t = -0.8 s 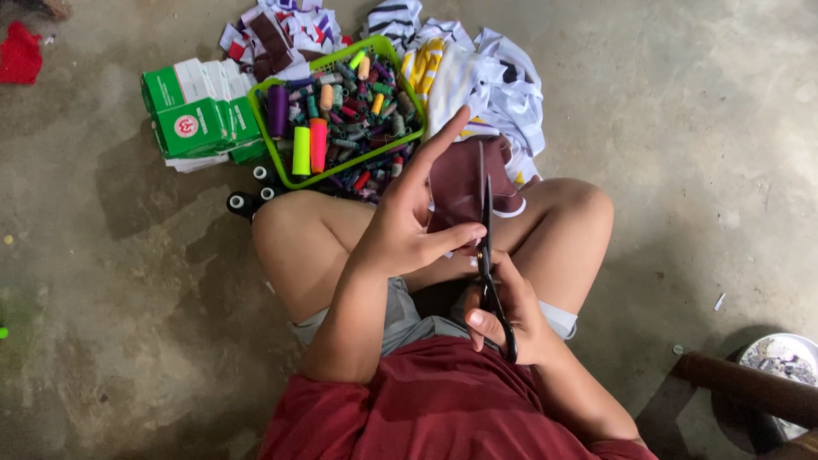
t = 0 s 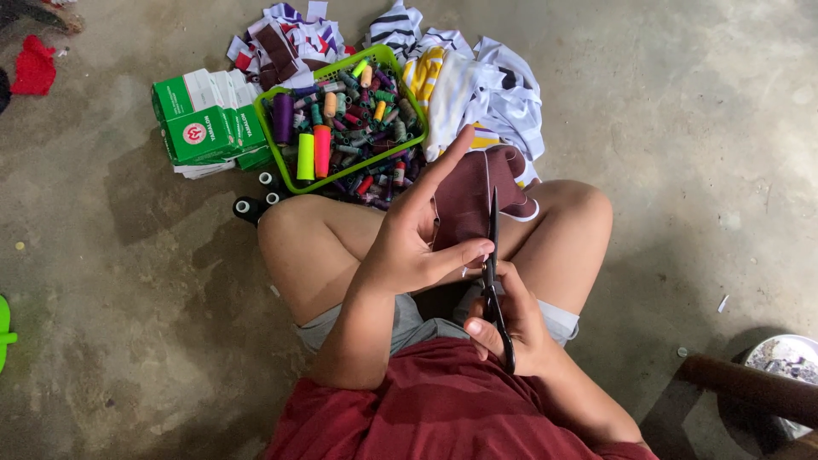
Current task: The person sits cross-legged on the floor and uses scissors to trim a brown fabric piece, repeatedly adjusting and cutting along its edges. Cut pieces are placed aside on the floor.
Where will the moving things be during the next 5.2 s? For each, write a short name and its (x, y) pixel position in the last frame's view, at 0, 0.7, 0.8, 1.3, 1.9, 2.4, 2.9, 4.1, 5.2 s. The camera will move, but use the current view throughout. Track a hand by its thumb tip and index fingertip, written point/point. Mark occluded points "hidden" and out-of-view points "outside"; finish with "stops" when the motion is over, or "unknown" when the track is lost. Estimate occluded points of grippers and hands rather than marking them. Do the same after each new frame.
black scissors: (491, 279) (493, 279) (493, 280) (495, 280) (493, 279) (499, 252) (490, 232) (495, 218) (480, 216)
brown fabric piece with white edging: (476, 198) (481, 200) (481, 201) (484, 203) (484, 206) (463, 188) (443, 253) (458, 263) (452, 259)
left hand: (488, 241)/(470, 137) (492, 249)/(477, 140) (493, 250)/(477, 143) (494, 252)/(481, 148) (494, 254)/(482, 156) (470, 231)/(437, 126) (440, 251)/(446, 244) (451, 257)/(451, 236) (448, 251)/(454, 228)
right hand: (468, 322)/(466, 272) (467, 326)/(471, 276) (468, 326)/(472, 275) (467, 327)/(473, 275) (466, 328)/(473, 274) (458, 285)/(484, 244) (463, 244)/(477, 217) (478, 259)/(478, 210) (475, 234)/(465, 209)

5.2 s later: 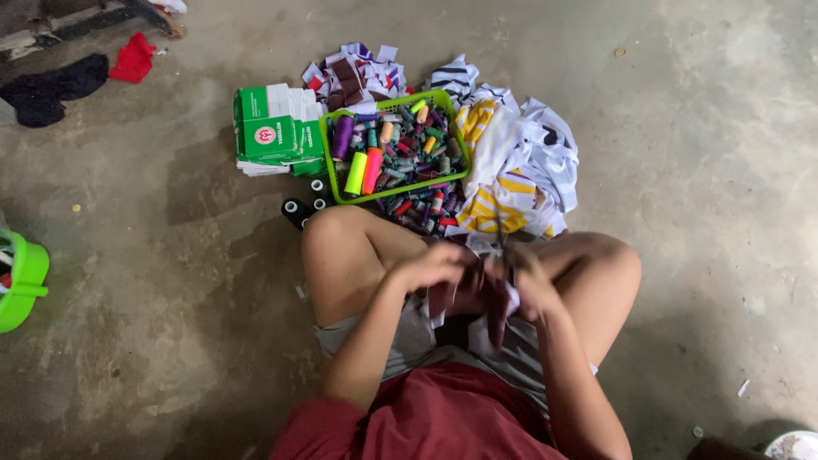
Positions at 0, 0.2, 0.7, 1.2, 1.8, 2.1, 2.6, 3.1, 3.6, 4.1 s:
black scissors: (504, 253) (585, 163) (532, 248) (551, 239) (573, 255) (542, 283) (528, 288) (523, 294) (518, 304) (520, 311)
brown fabric piece with white edging: (470, 290) (516, 207) (491, 260) (494, 250) (509, 207) (524, 196) (513, 195) (519, 212) (518, 235) (517, 243)
left hand: (467, 281)/(476, 261) (527, 204)/(534, 166) (466, 275)/(478, 263) (474, 251)/(488, 243) (523, 212)/(524, 131) (529, 198)/(531, 128) (518, 198)/(490, 109) (526, 252)/(520, 150) (521, 274)/(527, 186) (520, 278)/(527, 193)
right hand: (497, 269)/(490, 244) (522, 197)/(575, 162) (502, 263)/(515, 239) (512, 254)/(536, 227) (530, 273)/(570, 223) (522, 325)/(527, 259) (522, 336)/(510, 272) (509, 347)/(503, 274) (494, 353)/(502, 281) (491, 357)/(501, 286)

